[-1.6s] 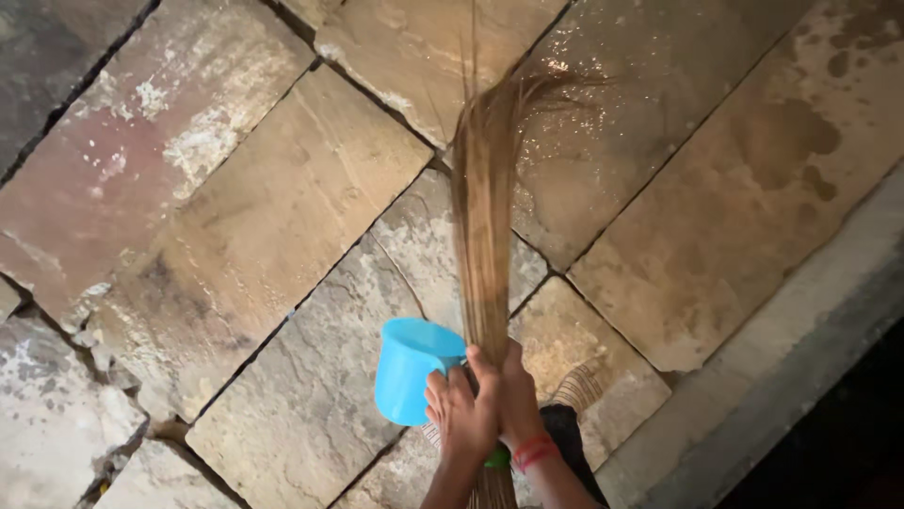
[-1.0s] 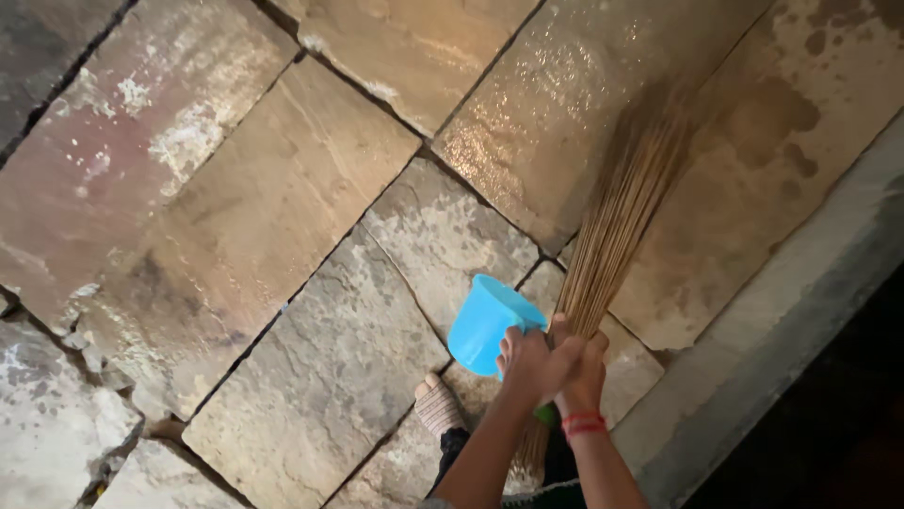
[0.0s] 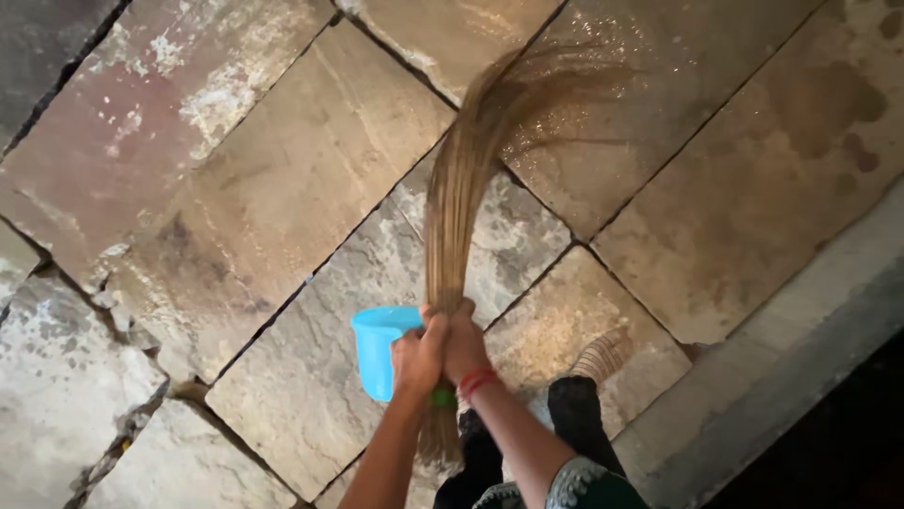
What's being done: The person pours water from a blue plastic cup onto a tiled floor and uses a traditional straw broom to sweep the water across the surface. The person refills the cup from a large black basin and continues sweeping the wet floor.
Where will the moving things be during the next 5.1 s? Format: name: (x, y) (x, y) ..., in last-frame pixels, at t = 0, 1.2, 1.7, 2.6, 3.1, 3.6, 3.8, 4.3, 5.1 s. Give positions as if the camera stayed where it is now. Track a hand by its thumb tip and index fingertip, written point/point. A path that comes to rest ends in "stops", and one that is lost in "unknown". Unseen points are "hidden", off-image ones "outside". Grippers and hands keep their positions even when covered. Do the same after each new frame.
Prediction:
straw broom with green band: (449, 240) (499, 268) (610, 241) (514, 241) (585, 225) (728, 178) (664, 177) (612, 201) (765, 188)
blue plastic cup: (384, 349) (429, 390) (491, 354) (469, 367) (503, 365) (600, 265) (566, 282) (552, 338) (636, 290)
left hand: (444, 311)/(437, 333) (477, 360)/(484, 379) (555, 384)/(545, 377) (503, 319)/(527, 333) (562, 361)/(571, 380) (704, 252)/(671, 279) (653, 252)/(634, 275) (606, 314)/(620, 337) (707, 252)/(715, 279)
right hand: (422, 307)/(449, 307) (469, 352)/(499, 347) (540, 365)/(594, 360) (503, 318)/(535, 313) (558, 355)/(612, 328) (655, 265)/(690, 252) (626, 254)/(651, 255) (625, 306)/(655, 262) (723, 260)/(739, 258)

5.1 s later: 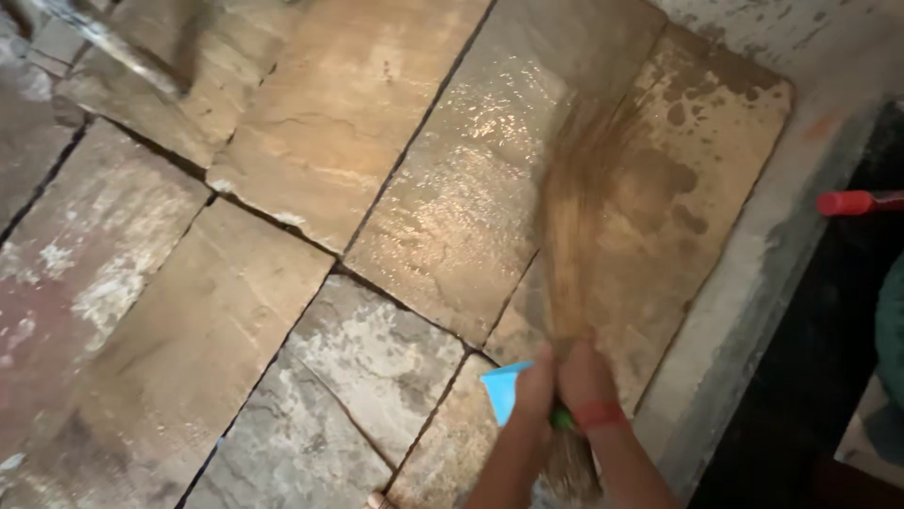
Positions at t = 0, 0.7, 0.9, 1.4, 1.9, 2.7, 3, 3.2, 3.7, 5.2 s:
straw broom with green band: (571, 283) (450, 292) (428, 302) (448, 353) (538, 315) (394, 376) (394, 392) (401, 456) outside outside
blue plastic cup: (503, 390) (471, 447) (461, 464) (435, 508) (476, 429) outside outside outside outside outside
left hand: (544, 345)/(565, 363) (454, 380)/(483, 369) (439, 401)/(469, 388) (462, 467)/(491, 459) (516, 388)/(541, 401) (405, 483)/(445, 475) (412, 507)/(445, 497) outside outside unknown
right hand: (557, 349)/(574, 342) (466, 370)/(481, 341) (453, 382)/(470, 342) outside/(507, 436) (530, 388)/(564, 369) (407, 484)/(429, 452) (415, 506)/(441, 469) outside/(435, 508) outside unknown

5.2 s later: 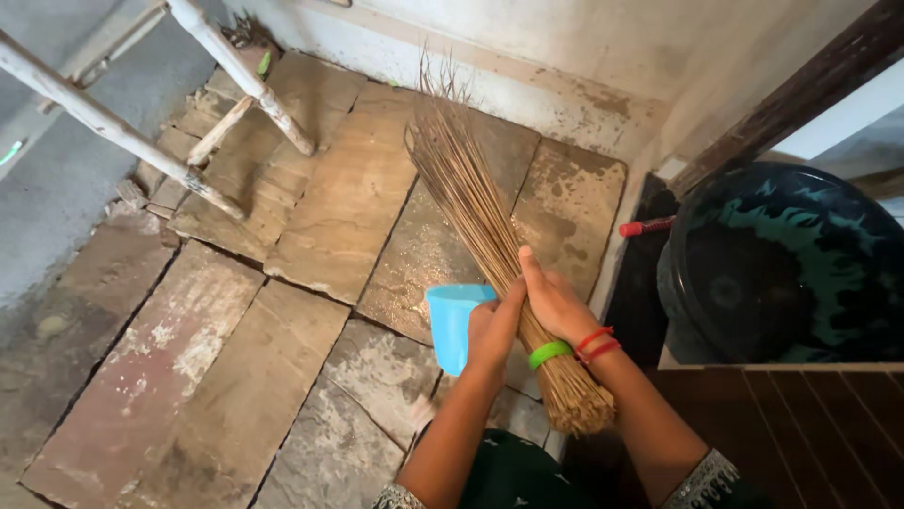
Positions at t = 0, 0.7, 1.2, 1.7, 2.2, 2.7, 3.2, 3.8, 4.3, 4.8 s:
straw broom with green band: (497, 254) (518, 189) (533, 159) (582, 143) (608, 149) (608, 159) (631, 186) (647, 194) stops
blue plastic cup: (456, 325) (486, 231) (497, 181) (527, 191) (655, 188) (744, 220) (701, 261) (697, 264) (687, 267) (682, 272)
left hand: (520, 281)/(525, 305) (538, 206)/(539, 213) (551, 180)/(556, 191) (593, 172)/(592, 184) (621, 168)/(618, 183) (625, 204)/(613, 200) (670, 230)/(636, 229) (686, 244)/(642, 234) (677, 245)/(639, 236) (675, 237)/(640, 233)
right hand: (527, 252)/(519, 289) (549, 188)/(534, 202) (567, 185)/(551, 208) (578, 198)/(569, 199) (670, 198)/(663, 210) (751, 234)/(746, 242) (702, 274)/(701, 281) (692, 276)/(696, 287) (682, 278)/(689, 290) (682, 284)/(687, 296)

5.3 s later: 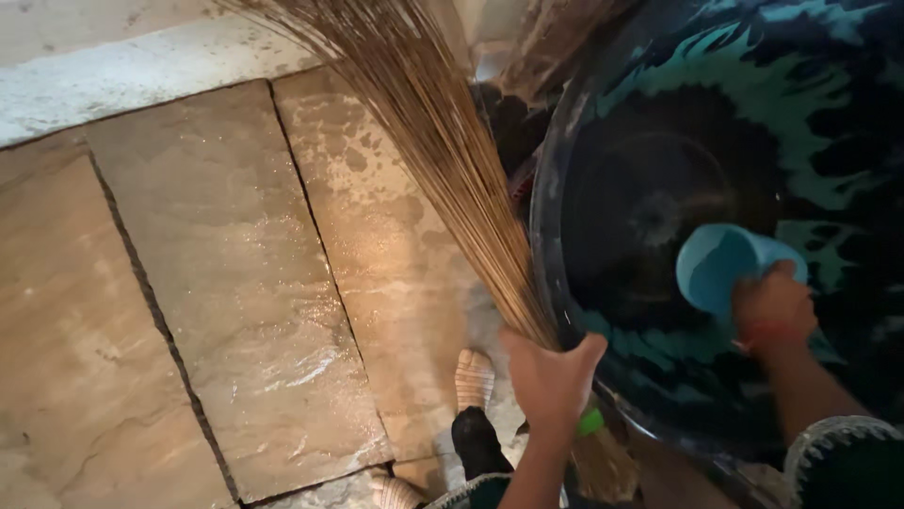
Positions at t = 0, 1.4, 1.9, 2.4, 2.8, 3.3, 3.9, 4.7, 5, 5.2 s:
straw broom with green band: (487, 247) (474, 247) (369, 338) (364, 388) (369, 328) (393, 282) (327, 293) (404, 279) (347, 280) (376, 282)
blue plastic cup: (732, 271) (695, 89) (611, 186) (467, 277) (444, 231) (440, 193) (446, 215) (455, 191) (455, 187) (449, 165)
left hand: (593, 338)/(532, 332) (603, 324)/(525, 332) (442, 441)/(389, 430) outside/(360, 484) (398, 451)/(347, 418) (409, 374)/(366, 351) (354, 350)/(326, 352) (420, 329)/(388, 319) (378, 322)/(346, 327) (402, 344)/(372, 338)
right hand: (750, 279)/(774, 277) (736, 138)/(735, 141) (673, 222)/(674, 229) (492, 266)/(494, 272) (463, 204)/(463, 220) (447, 152)/(455, 169) (462, 186)/(463, 198) (477, 168)/(476, 181) (476, 163)/(476, 174) (462, 147)/(464, 156)

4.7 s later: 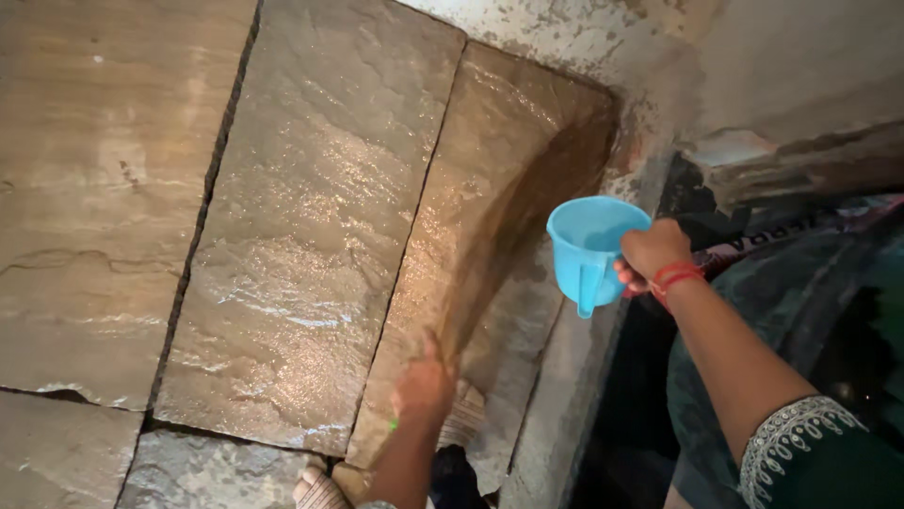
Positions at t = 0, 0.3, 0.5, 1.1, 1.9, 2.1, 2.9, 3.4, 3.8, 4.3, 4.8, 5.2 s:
straw broom with green band: (469, 297) (418, 264) (446, 284) (463, 326) (420, 334) (347, 330) (343, 369) (358, 374) (439, 384) (335, 303) (444, 362) (421, 329)
blue plastic cup: (595, 250) (594, 246) (603, 223) (604, 279) (564, 318) (547, 315) (519, 347) (519, 355) (525, 390) (509, 344) (521, 321) (506, 355)
left hand: (458, 358)/(424, 326) (427, 327)/(383, 310) (442, 366)/(402, 338) (435, 415)/(404, 369) (397, 413)/(367, 375) (334, 402)/(298, 370) (324, 452)/(288, 419) (341, 472)/(302, 427) (404, 465)/(380, 419) (341, 356)/(300, 330) (430, 428)/(396, 385) (416, 385)/(382, 359)
right hand: (636, 244)/(624, 255) (634, 238)/(624, 248) (632, 216)/(625, 225) (624, 220)/(623, 236) (592, 282)/(591, 300) (584, 290)/(584, 306) (559, 334)/(553, 351) (562, 345)/(557, 365) (566, 382)/(558, 396) (554, 340)/(543, 349) (549, 338)/(552, 330) (538, 363)/(537, 356)

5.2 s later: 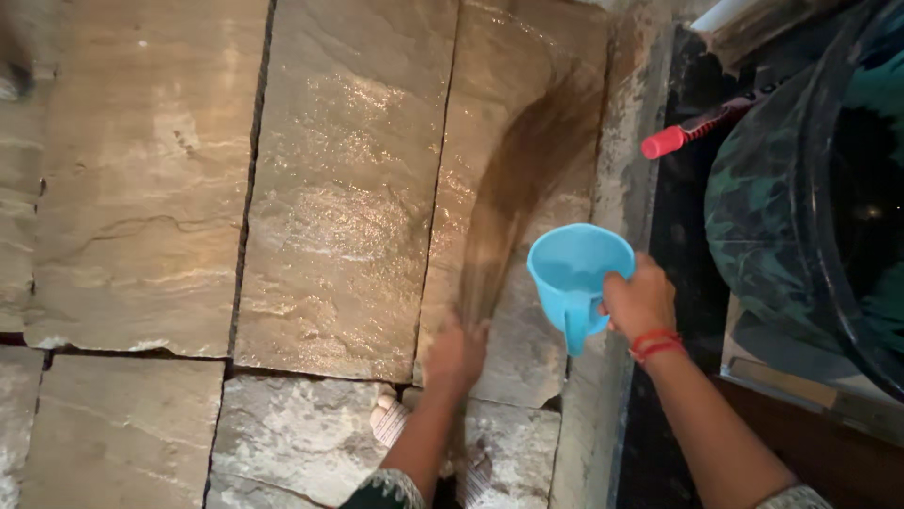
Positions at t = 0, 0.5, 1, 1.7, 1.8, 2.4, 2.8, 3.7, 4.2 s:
straw broom with green band: (484, 269) (485, 272) (529, 290) (592, 301) (591, 304) (588, 304) (519, 307) (538, 269) (450, 297)
blue plastic cup: (579, 279) (793, 161) (866, 210) (849, 240) (849, 240) (849, 240) hidden hidden hidden
left hand: (488, 324)/(449, 305) (493, 319)/(452, 302) (553, 362)/(492, 329) (632, 379)/(553, 310) (634, 384)/(558, 309) (626, 433)/(558, 378) (567, 403)/(569, 407) (572, 350)/(572, 354) (512, 382)/(513, 383)
right hand: (619, 276)/(615, 272) (857, 204)/(861, 186) outside (639, 247)/(637, 256) (595, 276)/(621, 266) (563, 333)/(611, 291) (511, 361)/(518, 334) (526, 299)/(539, 275) (458, 334)/(469, 277)

